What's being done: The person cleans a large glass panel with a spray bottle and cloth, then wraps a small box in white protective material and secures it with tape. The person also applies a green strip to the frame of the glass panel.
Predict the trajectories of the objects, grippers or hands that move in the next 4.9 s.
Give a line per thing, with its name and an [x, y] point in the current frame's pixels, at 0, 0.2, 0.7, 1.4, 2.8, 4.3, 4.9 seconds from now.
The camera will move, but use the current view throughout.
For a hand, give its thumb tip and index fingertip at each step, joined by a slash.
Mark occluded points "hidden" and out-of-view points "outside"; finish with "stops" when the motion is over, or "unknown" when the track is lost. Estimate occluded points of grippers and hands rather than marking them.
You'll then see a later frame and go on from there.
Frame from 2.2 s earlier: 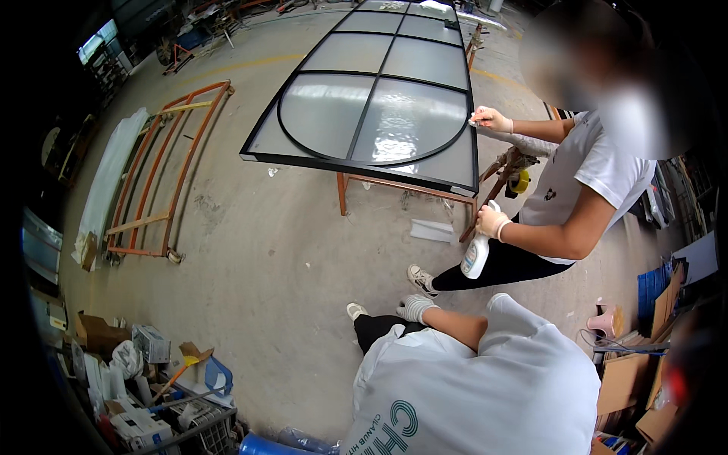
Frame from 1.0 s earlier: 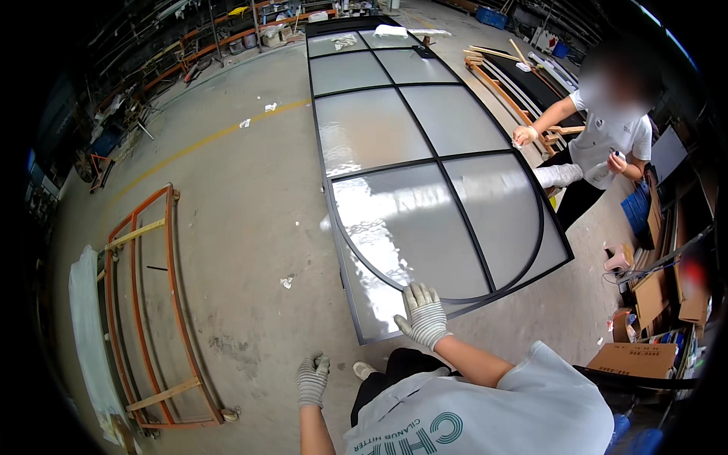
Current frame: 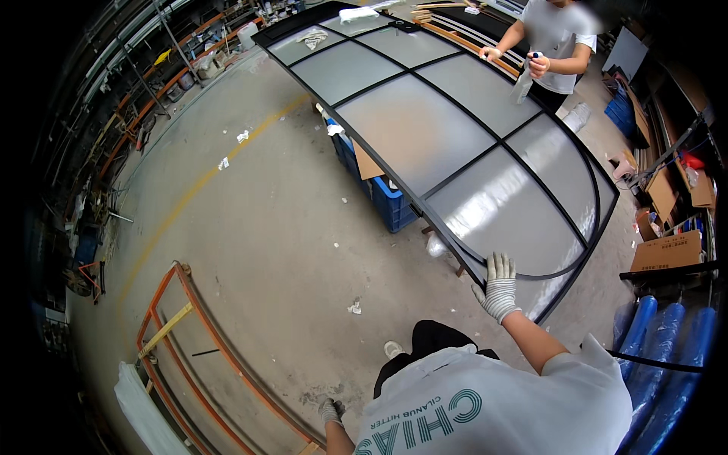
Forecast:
small metal scraper blade: hidden hidden hidden hidden [361, 50] [373, 36] [430, 38]
green plastic strip: hidden hidden [399, 34] [399, 34] [384, 47] hidden [438, 56]
left hand: [332, 394]/[335, 396] [327, 367]/[328, 368] [303, 244]/[304, 244] [375, 67]/[375, 57] [369, 53]/[375, 49] [357, 50]/[364, 44] [352, 49]/[362, 44]
right hand: [478, 287]/[494, 257] [459, 265]/[476, 236] [424, 233]/[447, 206] [373, 144]/[399, 137] [384, 88]/[378, 92] [368, 37]/[369, 37] [430, 41]/[432, 39]

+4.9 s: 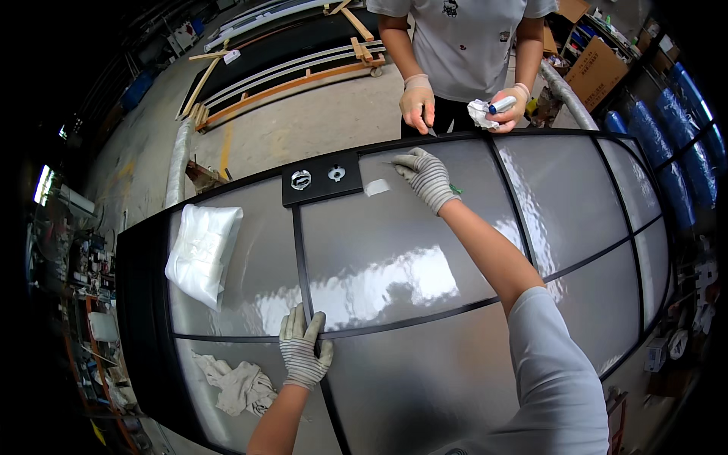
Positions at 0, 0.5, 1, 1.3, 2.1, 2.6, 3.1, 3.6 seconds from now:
small metal scraper blade: [389, 163] [363, 152] [363, 151] [363, 152] [374, 157] [359, 159] [361, 160] hidden
green plastic strip: [454, 189] [433, 153] [430, 144] [431, 143] [434, 163] [407, 172] stops
right hand: [397, 169]/[394, 162] [386, 152]/[370, 149] [383, 151]/[369, 149] [380, 152]/[370, 149] [387, 164]/[383, 158] [370, 172]/[371, 167] [370, 183]/[372, 170] [369, 177]/[368, 163]

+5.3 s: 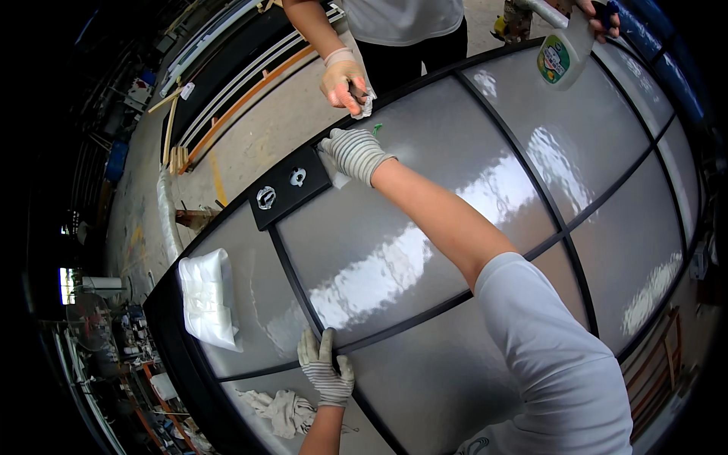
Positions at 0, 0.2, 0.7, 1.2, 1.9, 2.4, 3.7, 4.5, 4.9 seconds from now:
small metal scraper blade: [321, 147] [321, 147] [322, 154] [325, 142] [322, 152] [324, 149] [319, 142] [341, 134] [325, 155]
green plastic strip: [377, 130] [377, 127] [378, 132] [376, 144] [374, 151] [386, 147] [404, 119] [417, 121] [384, 127]
right hand: [336, 152]/[332, 146] [334, 153]/[332, 148] [340, 162]/[336, 155] [331, 161]/[331, 156] [327, 156]/[335, 153] [335, 156]/[339, 154] [332, 133]/[324, 133] [343, 143]/[343, 136] [336, 167]/[333, 157]

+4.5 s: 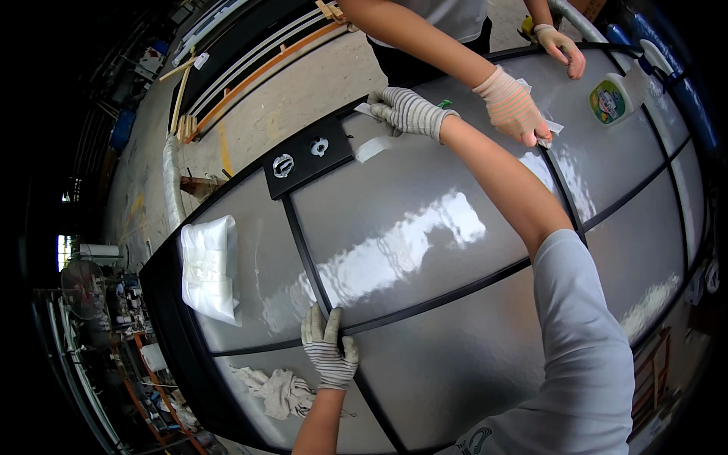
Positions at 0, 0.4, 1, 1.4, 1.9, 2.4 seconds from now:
small metal scraper blade: [365, 109] [346, 129] [403, 192] [473, 325] [554, 363] [577, 391]
green plastic strip: [444, 105] [410, 107] [475, 253] [506, 363] hidden hidden
left hand: [352, 335]/[336, 312] [352, 334]/[337, 311] [354, 335]/[341, 309] [353, 328]/[341, 304] [343, 324]/[334, 300] [367, 352]/[343, 336]
right hand: [367, 118]/[367, 112] [357, 142]/[354, 132] [394, 208]/[416, 214] [479, 333]/[476, 336] [566, 375]/[557, 374] [585, 397]/[582, 397]

